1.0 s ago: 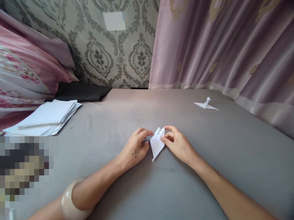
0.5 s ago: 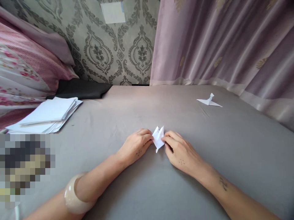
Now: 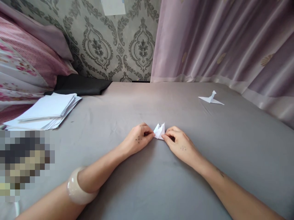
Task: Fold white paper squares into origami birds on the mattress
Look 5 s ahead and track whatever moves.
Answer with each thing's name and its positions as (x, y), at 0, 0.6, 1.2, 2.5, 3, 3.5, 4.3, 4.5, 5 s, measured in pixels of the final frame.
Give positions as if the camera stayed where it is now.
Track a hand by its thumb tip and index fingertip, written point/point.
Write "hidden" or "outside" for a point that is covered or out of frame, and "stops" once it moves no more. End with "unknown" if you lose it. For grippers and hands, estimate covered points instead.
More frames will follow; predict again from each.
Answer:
partly folded white origami bird: (159, 132) (159, 131) (159, 129) (159, 139) (158, 143) (159, 131) (154, 138) (153, 140) (161, 136)
left hand: (154, 134)/(155, 138) (154, 134)/(152, 138) (154, 136)/(157, 139) (149, 142)/(155, 146) (155, 141)/(154, 134) (153, 134)/(154, 133) (158, 136)/(153, 134) (161, 140)/(158, 135) (159, 138)/(165, 133)
right hand: (164, 135)/(165, 142) (163, 134)/(166, 141) (166, 138)/(160, 139) (175, 149)/(164, 151) (165, 142)/(167, 144) (169, 135)/(168, 138) (161, 137)/(164, 132) (163, 140)/(166, 140) (167, 136)/(172, 152)

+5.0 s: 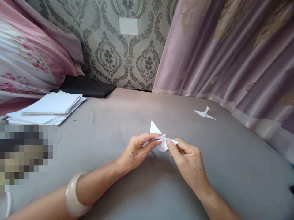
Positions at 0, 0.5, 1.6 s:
right hand: (167, 141)/(170, 156) (170, 138)/(167, 149) (164, 146)/(159, 145)

